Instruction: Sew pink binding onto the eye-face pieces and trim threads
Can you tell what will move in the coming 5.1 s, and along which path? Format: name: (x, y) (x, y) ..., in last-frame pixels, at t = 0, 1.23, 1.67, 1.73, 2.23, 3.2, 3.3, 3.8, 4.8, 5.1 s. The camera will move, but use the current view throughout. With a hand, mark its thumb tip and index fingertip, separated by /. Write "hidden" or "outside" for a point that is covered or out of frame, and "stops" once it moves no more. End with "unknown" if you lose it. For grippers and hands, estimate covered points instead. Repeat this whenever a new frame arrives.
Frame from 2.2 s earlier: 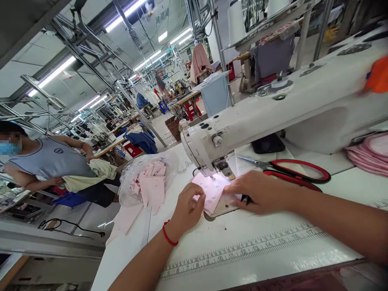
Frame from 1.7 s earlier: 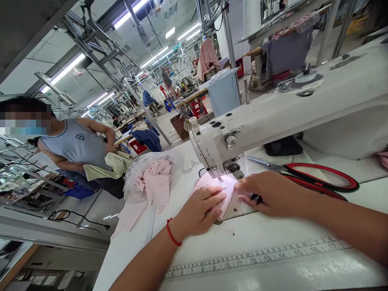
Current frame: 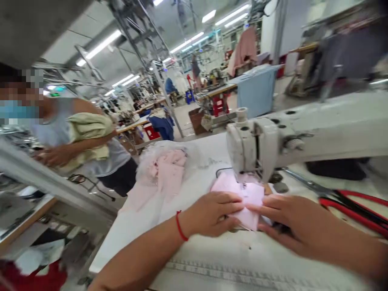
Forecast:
left hand: (245, 225)/(248, 209) (245, 224)/(251, 210) (230, 203)/(241, 201) (229, 202)/(239, 199) (226, 208)/(239, 196) (225, 207)/(246, 205) (225, 208)/(246, 207) (232, 212)/(250, 208) (241, 219)/(250, 217) (242, 217)/(250, 212)
right hand: (263, 221)/(243, 207) (263, 221)/(248, 207) (267, 220)/(255, 213) unknown

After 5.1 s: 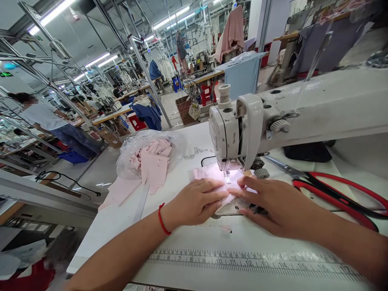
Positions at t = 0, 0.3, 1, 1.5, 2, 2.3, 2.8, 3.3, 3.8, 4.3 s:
pink eye-face fabric piece: (222, 181) (221, 180) (220, 182) (218, 182) (216, 181) (214, 180) (214, 180) (213, 181) (212, 176) (209, 177)
left hand: (222, 203)/(230, 197) (221, 206)/(230, 197) (224, 210)/(231, 200) (225, 213)/(230, 201) (227, 209)/(230, 196) (226, 211)/(229, 195) (226, 210)/(228, 195) (227, 218)/(231, 200) (225, 210)/(230, 194) (223, 203)/(224, 198)
right hand: (241, 205)/(230, 192) (243, 204)/(232, 192) (244, 209)/(230, 198) (242, 213)/(229, 200) (241, 204)/(226, 189) (241, 209)/(229, 196) (241, 205)/(229, 192) (241, 210)/(233, 198) (241, 204)/(231, 191) (242, 199)/(234, 188)

